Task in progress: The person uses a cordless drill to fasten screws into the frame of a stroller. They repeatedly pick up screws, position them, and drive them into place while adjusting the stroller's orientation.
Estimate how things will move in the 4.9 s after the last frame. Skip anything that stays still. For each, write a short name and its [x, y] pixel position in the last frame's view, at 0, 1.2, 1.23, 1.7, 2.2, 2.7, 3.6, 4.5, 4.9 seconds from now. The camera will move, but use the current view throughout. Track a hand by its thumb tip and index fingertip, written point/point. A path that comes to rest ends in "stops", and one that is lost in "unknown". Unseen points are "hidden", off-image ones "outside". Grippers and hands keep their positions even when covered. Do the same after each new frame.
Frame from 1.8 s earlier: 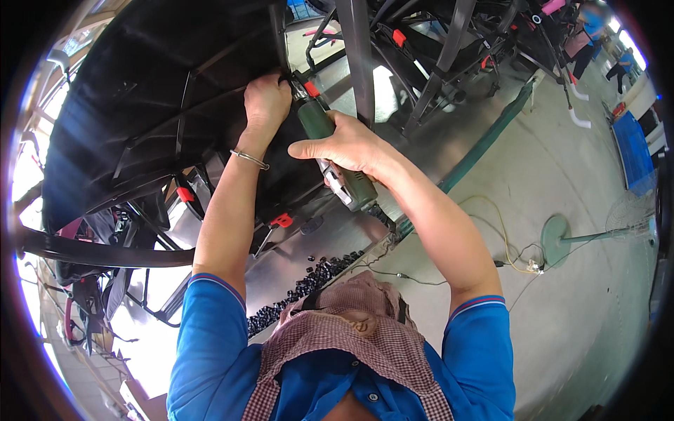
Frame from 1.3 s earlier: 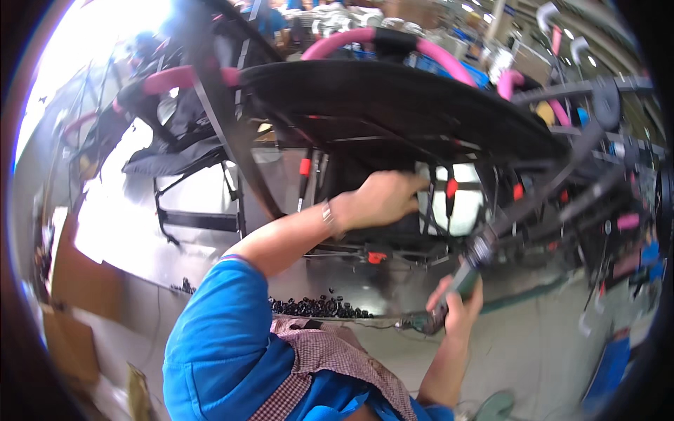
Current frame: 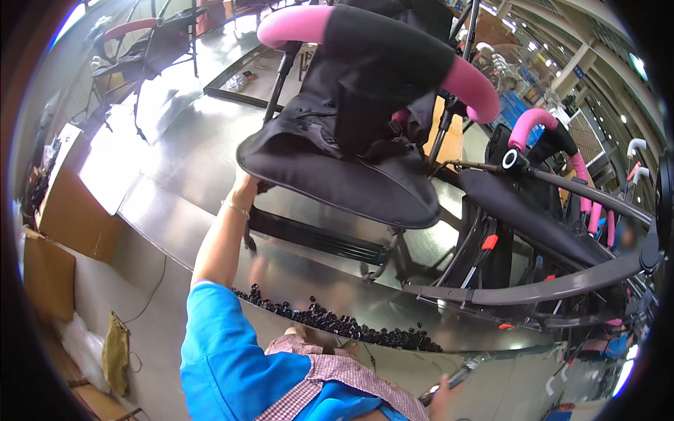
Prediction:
green electric screwdriver: [453, 381] [356, 302] [360, 307] [413, 391] [523, 341] [445, 315] [463, 396] [550, 337] [513, 321]
black stroller with pink bar: [342, 158] [156, 133] [140, 127] [139, 113] [139, 113] [139, 113] hidden hidden hidden
black stroller with pink bar: [532, 237] [532, 237] [532, 237] [532, 237] [551, 276] [391, 183] [177, 144] stops
black stroller with pink bar: hidden hidden hidden [587, 300] [587, 300] [587, 300] [587, 300] [564, 270] [492, 250]
left hand: [271, 153]/[272, 149] [136, 171]/[138, 178] [132, 171]/[133, 176] [237, 195]/[236, 188] [486, 285]/[475, 284] [245, 203]/[245, 199] [575, 318]/[588, 293] [506, 302]/[506, 309] [391, 264]/[391, 262]
right hand: [446, 377]/[454, 376] [344, 310]/[349, 294] [350, 318]/[356, 303] [406, 385]/[413, 385] [544, 326]/[546, 322] [453, 300]/[459, 285] [473, 393]/[468, 383] [558, 332]/[556, 326] [515, 316]/[520, 308]

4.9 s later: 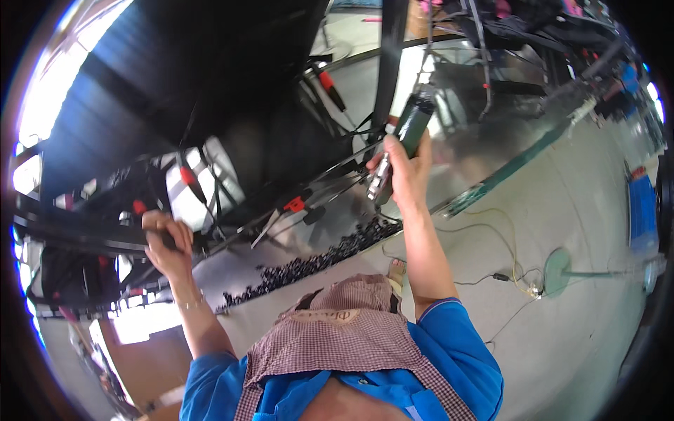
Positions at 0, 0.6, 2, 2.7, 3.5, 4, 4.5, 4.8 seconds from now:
green electric screwdriver: [402, 142] [384, 245] [311, 277] [287, 282] [279, 287] [266, 292] [272, 292] [257, 282]
black stroller with pink bar: [216, 132] [258, 98] stops
black-capped screw: hidden hidden [247, 248] [213, 250] [220, 221] [207, 228] [215, 225] [199, 214]
left hand: [146, 226]/[164, 221] [250, 266]/[248, 262] [248, 253]/[246, 247] [217, 259]/[203, 246] [175, 128]/[176, 134] [181, 124]/[180, 127] [176, 139]/[176, 137] [174, 154]/[172, 150]
right hand: [390, 136]/[401, 120] [376, 237]/[379, 230] [323, 316]/[299, 263] [300, 318]/[278, 277] [286, 327]/[275, 274] [268, 332]/[269, 282] [269, 330]/[272, 277] [253, 316]/[255, 267]

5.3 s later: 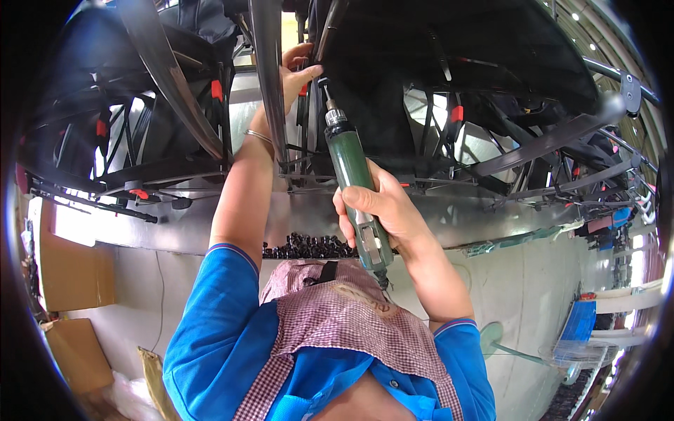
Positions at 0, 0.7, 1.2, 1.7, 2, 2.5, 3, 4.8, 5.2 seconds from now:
green electric screwdriver: [355, 187] [333, 151] [327, 153] [326, 155] [325, 154] [320, 148] [392, 211] [439, 245] [450, 256]
black-capped screw: [323, 82] [313, 65] [314, 60] [316, 63] [316, 60] [319, 59] hidden hidden hidden
left hand: [316, 66]/[311, 47] [316, 73]/[318, 54] [311, 68]/[314, 57] [310, 69]/[315, 56] [312, 67]/[316, 55] [314, 64]/[317, 56] [266, 179]/[270, 176] [437, 143]/[431, 137] [455, 106]/[454, 91]
right hand: [346, 190]/[340, 175] [314, 139]/[323, 145] [300, 146]/[318, 142] [295, 151]/[315, 140] [294, 145]/[315, 136] [289, 136]/[308, 134] [389, 258]/[378, 195] [429, 289]/[431, 225] [441, 288]/[442, 232]

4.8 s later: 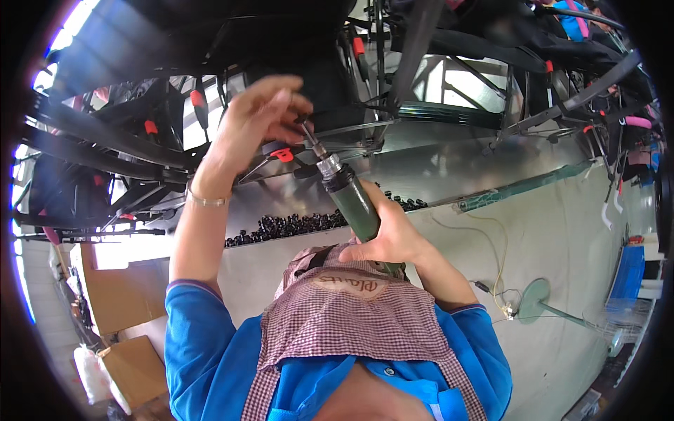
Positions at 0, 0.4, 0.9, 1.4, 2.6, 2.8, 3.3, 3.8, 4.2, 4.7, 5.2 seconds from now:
green electric screwdriver: [356, 208] [382, 220] [392, 191] [387, 152] [360, 105] [360, 103] [358, 101] [360, 101] [438, 163] [429, 124] [335, 133]
black stroller with pink bar: [232, 68] [232, 68] [232, 68] [232, 68] [232, 68] [232, 68] [232, 68] [258, 54] [252, 57] [237, 61] [204, 73]
black-capped screw: [300, 119] [337, 124] [367, 87] [367, 49] [350, 23] [350, 21] [349, 21] hidden hidden hidden hidden
left hand: [289, 96]/[299, 90] [352, 41]/[346, 26] [343, 33]/[333, 35] [351, 31]/[342, 35] [335, 33]/[334, 26] [336, 32]/[334, 25] [336, 30]/[335, 24] [342, 45]/[344, 33] [274, 166]/[258, 134] [274, 162]/[258, 150] [203, 181]/[185, 175]
right hand: [341, 264]/[347, 185] [365, 261]/[373, 190] [367, 233]/[382, 170] [365, 145]/[371, 138] [333, 81]/[348, 95] [334, 80]/[345, 96] [332, 76]/[344, 93] [354, 71]/[353, 100] [426, 159]/[441, 131] [421, 101]/[433, 91] [315, 113]/[333, 81]

